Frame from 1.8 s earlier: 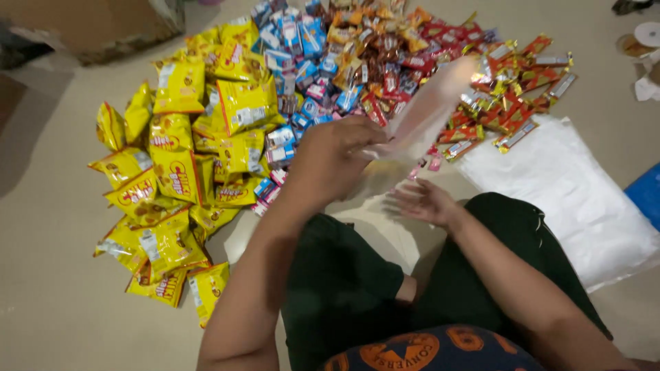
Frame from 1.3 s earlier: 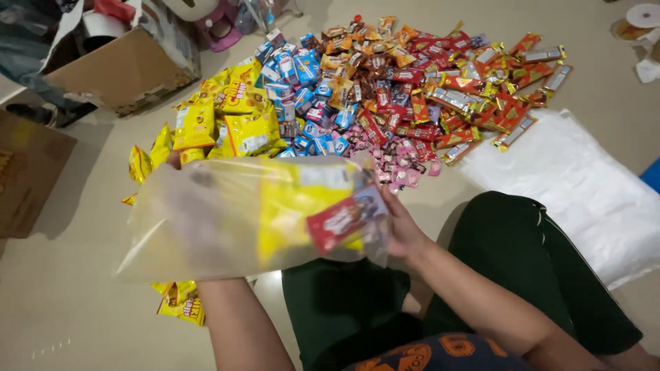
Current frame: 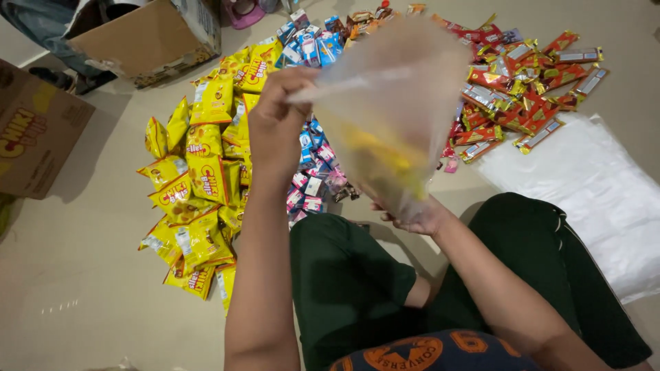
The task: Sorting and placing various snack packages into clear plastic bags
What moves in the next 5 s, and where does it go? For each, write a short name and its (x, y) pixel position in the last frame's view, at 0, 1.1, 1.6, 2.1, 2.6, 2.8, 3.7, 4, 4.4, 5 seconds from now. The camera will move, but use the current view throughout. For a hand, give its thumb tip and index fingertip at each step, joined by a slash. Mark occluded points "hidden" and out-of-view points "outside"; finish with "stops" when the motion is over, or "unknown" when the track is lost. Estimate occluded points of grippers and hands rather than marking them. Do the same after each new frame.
clear plastic bag with yellow and red snacks: (390, 118) (396, 207) (404, 210) (395, 207) (408, 201) (404, 200) (399, 199) (403, 198) (405, 199) (385, 176)
red and gold wafer bar: hidden hidden hidden hidden hidden hidden (433, 186) (483, 126) (450, 158) (450, 158)
left hand: (314, 95)/(317, 87) (369, 199)/(374, 182) (375, 233)/(370, 188) (371, 237)/(367, 196) (384, 219)/(378, 185) (379, 220)/(374, 181) (375, 229)/(376, 182) (379, 234)/(373, 186) (378, 236)/(371, 184) (371, 207)/(352, 162)
right hand: (399, 193)/(379, 199) (413, 207)/(405, 197) (405, 229)/(401, 211) (408, 190)/(408, 193) (415, 208)/(409, 202) (415, 207)/(409, 203) (441, 188)/(420, 179) (494, 137)/(504, 120) (467, 145)/(477, 132) (395, 113)/(395, 106)

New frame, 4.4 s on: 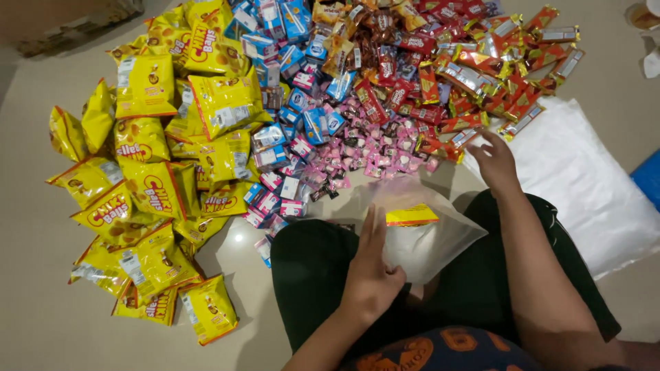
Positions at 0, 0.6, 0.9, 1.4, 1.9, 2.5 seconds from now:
clear plastic bag with yellow and red snacks: (425, 227) (397, 198) (389, 209) (379, 206) (370, 243) (374, 182)
orange snack packet: (337, 58) (337, 58) (334, 42) (416, 118) (358, 234) hidden
left hand: (396, 272)/(382, 209) (384, 236)/(354, 180) (350, 215)/(349, 206) (363, 239)/(333, 183) (363, 266)/(335, 205) (333, 244)/(296, 179)
right hand: (469, 145)/(477, 130) (382, 103)/(380, 94) (331, 70)/(327, 45) (410, 139)/(436, 87) (385, 255)/(369, 219) (403, 219)/(397, 183)

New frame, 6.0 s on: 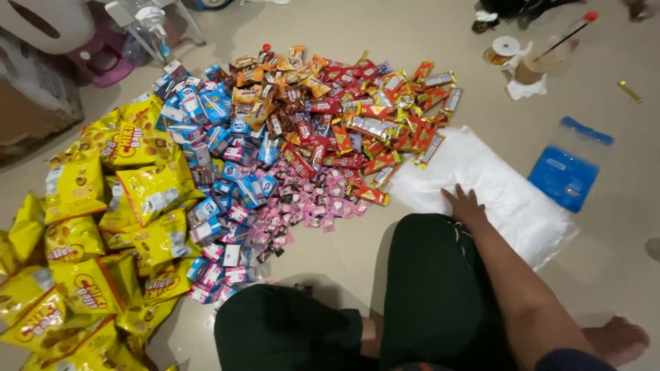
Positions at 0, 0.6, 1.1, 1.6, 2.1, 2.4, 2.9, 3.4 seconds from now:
clear plastic bag: (474, 191) (427, 193) (385, 246) (354, 259) (347, 266) (329, 263) (343, 257) (337, 256)
blue and pink milk carton: (238, 275) (238, 275) (238, 275) (238, 275) (233, 284) (243, 269) (282, 263) (295, 268)
right hand: (439, 221)/(441, 191) (455, 213)/(450, 206) (346, 289)/(343, 289) (319, 269)/(323, 262) (307, 262)/(319, 256) (296, 271)/(309, 270) (305, 265)/(304, 260) (306, 262)/(304, 257)

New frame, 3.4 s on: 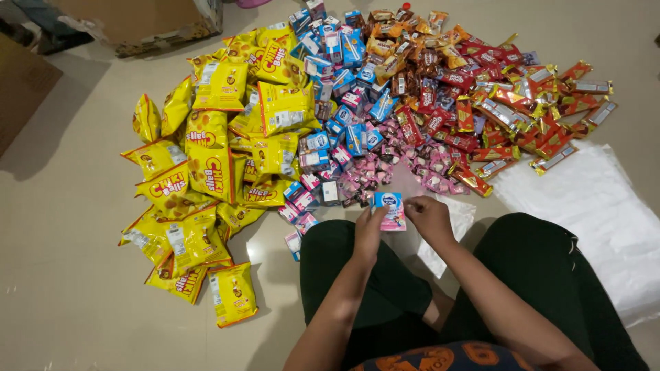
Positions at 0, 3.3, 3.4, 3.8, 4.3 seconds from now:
clear plastic bag: (428, 216) (498, 195) stops
blue and pink milk carton: (389, 211) (431, 214) stops
right hand: (407, 207)/(405, 202) (429, 283)/(435, 278) (434, 282)/(442, 275) (456, 267)/(466, 263) (391, 209)/(396, 213)

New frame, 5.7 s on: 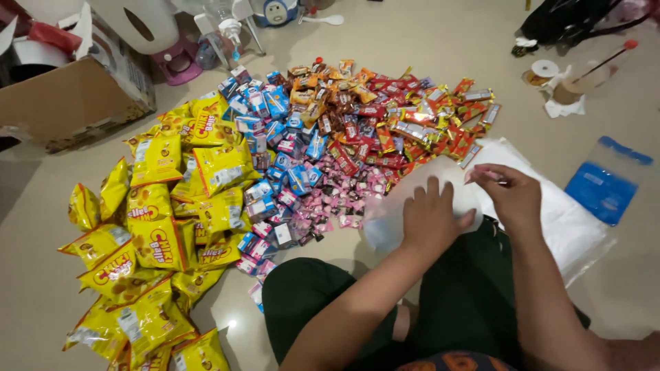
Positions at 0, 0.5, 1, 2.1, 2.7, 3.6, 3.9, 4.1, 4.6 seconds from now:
clear plastic bag: (423, 206) (416, 210) (409, 207) (384, 209) (391, 240) (399, 211) (388, 216) (390, 215) (364, 199)
small pink candies: (481, 176) (421, 188) hidden hidden hidden hidden hidden hidden hidden
yellow Chiki Balls packet: (157, 243) (157, 243) (157, 243) (144, 247) (441, 188) (438, 170) (421, 203) (395, 198) (361, 195)
left hand: (462, 215)/(443, 188) (409, 221)/(392, 185) (403, 226)/(378, 180) (169, 261)/(140, 258) (393, 201)/(424, 183) (388, 207)/(383, 172) (388, 200)/(375, 168) (386, 212)/(369, 170) (348, 217)/(329, 173)
right hand: (471, 173)/(472, 169) (421, 192)/(418, 175) (421, 193)/(426, 161) (401, 195)/(411, 199) (490, 162)/(464, 127) (439, 204)/(461, 191) (423, 226)/(428, 198) (397, 220)/(406, 188) (402, 173)/(394, 167)

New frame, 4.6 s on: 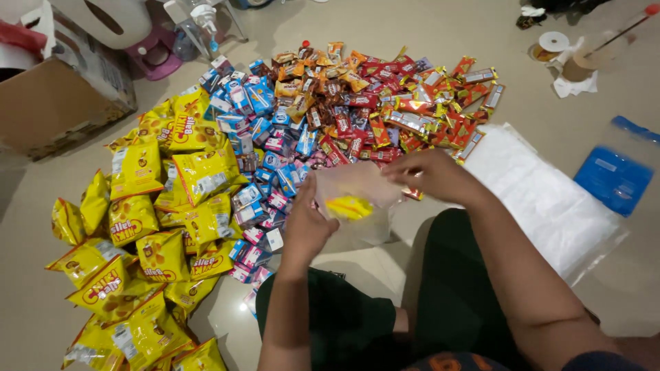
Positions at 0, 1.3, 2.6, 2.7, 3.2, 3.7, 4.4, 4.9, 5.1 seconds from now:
clear plastic bag: (356, 204) (364, 208) (357, 217) (361, 216) (355, 232) (359, 229) (354, 234) (361, 240) (363, 239)
yellow Chiki Balls packet: (350, 207) (329, 210) (325, 176) (328, 185) (317, 196) (297, 214) (302, 219) (311, 224) (313, 223)
dark red snack packet: hidden (355, 143) (355, 143) (356, 147) (361, 135) (339, 212) (346, 218) stops
left hand: (338, 227)/(316, 179) (353, 232)/(319, 186) (340, 235)/(344, 204) (348, 240)/(345, 208) (351, 262)/(329, 217) (355, 264)/(317, 221) (354, 265)/(316, 222) (357, 270)/(322, 224) (349, 267)/(316, 222)
right hand: (395, 175)/(387, 167) (366, 211)/(363, 190) (377, 141)/(358, 131) (378, 148)/(353, 136) (386, 139)/(378, 131) (380, 231)/(348, 214) (361, 229)/(363, 205) (371, 219)/(369, 207) (396, 220)/(377, 206)

